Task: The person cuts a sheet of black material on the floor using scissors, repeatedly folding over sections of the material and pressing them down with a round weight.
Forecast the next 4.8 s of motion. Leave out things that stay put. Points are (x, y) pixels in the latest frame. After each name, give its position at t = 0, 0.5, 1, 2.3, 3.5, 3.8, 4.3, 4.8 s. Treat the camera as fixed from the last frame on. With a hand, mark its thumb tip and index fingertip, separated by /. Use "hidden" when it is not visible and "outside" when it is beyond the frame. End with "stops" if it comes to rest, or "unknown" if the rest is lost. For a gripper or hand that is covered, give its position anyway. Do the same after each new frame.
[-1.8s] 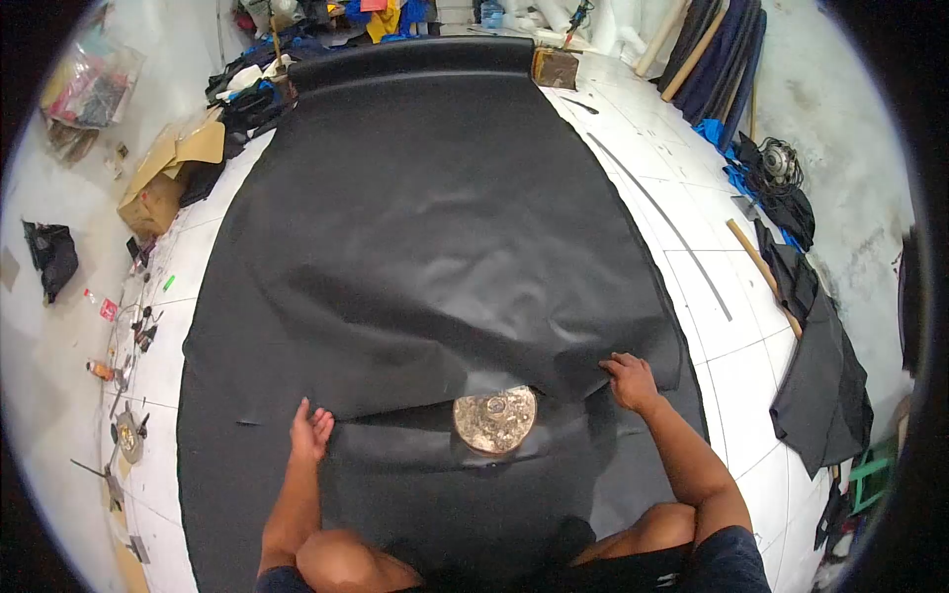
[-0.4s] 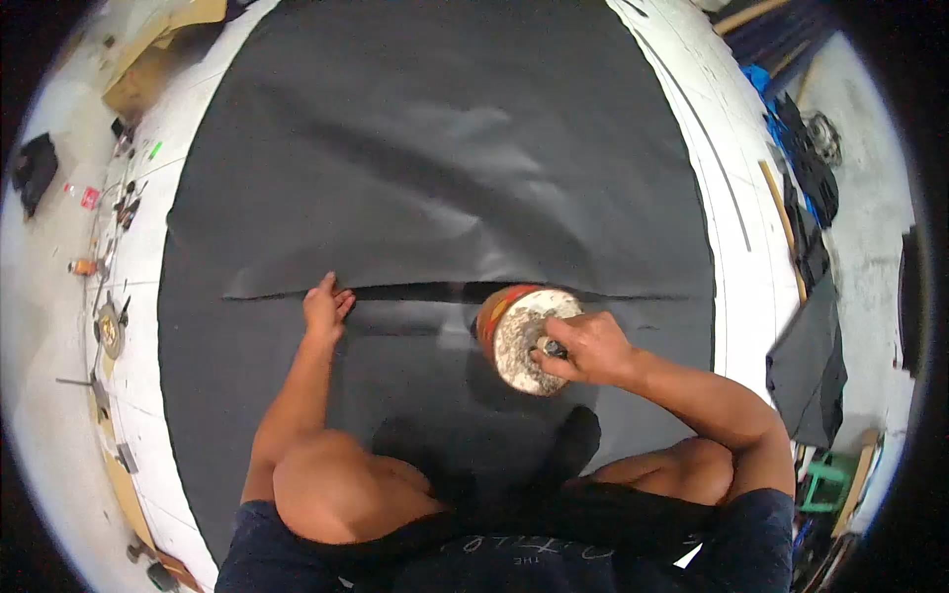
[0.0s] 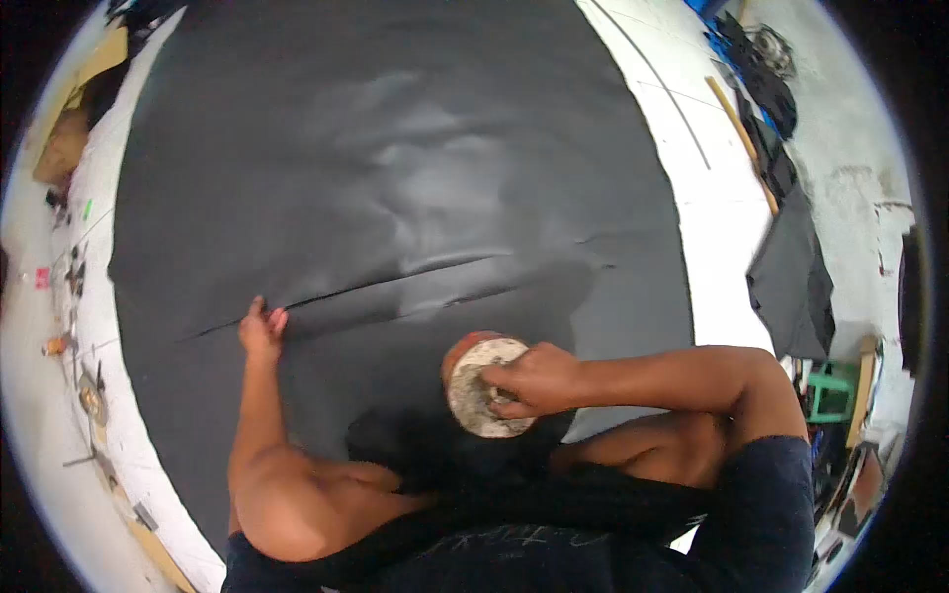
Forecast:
black sheet of material: (393, 133) (443, 104) (492, 122) (465, 145) (234, 202) (229, 185) (315, 105) (362, 99)
left hand: (256, 296)/(263, 301) (246, 300)/(250, 305) (247, 325)/(254, 331) (253, 334)/(257, 336) (159, 362)/(151, 381) (157, 358)/(149, 374) (321, 340)/(300, 308) (318, 337)/(296, 285)
right hand: (498, 412)/(498, 382) (637, 230)/(644, 226) (657, 237)/(656, 250) (649, 250)/(669, 245) (540, 310)/(541, 257) (552, 306)/(545, 255) (531, 302)/(540, 258) (505, 412)/(485, 394)

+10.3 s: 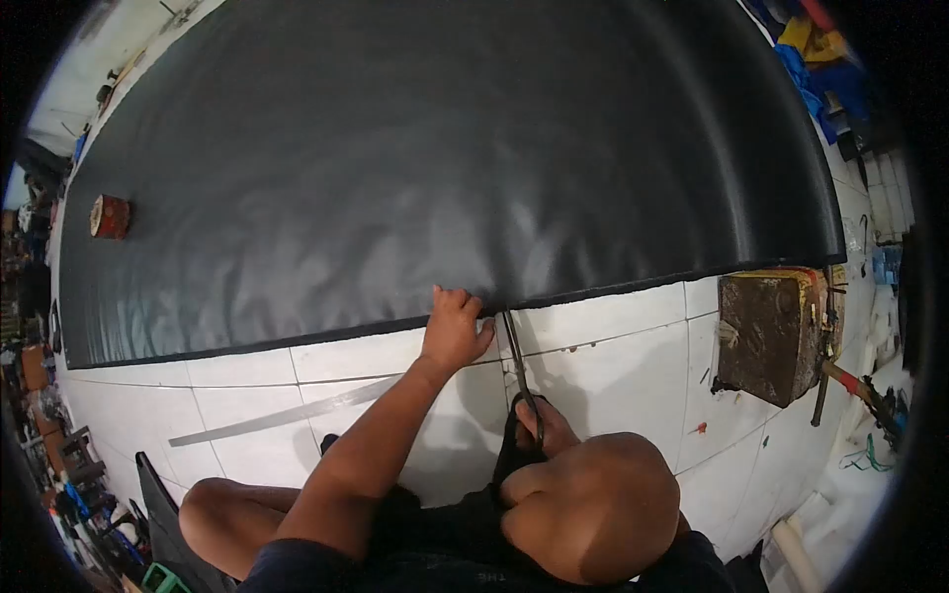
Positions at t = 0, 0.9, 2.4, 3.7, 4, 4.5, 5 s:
black-handled scissors: (522, 378) (505, 366) (487, 281) (455, 110) (449, 83) (441, 54) (438, 50)
left hand: (486, 323)/(480, 308) (484, 314)/(485, 309) (475, 351)/(478, 321) (473, 348)/(482, 311) (475, 348)/(482, 310) (480, 320)/(478, 293) (431, 110)/(410, 93)
right hand: (519, 405)/(520, 420) (494, 389)/(505, 401) (474, 301)/(482, 318) (440, 112)/(453, 141) (435, 83)/(446, 115) (425, 52)/(437, 73) (423, 50)/(435, 71)

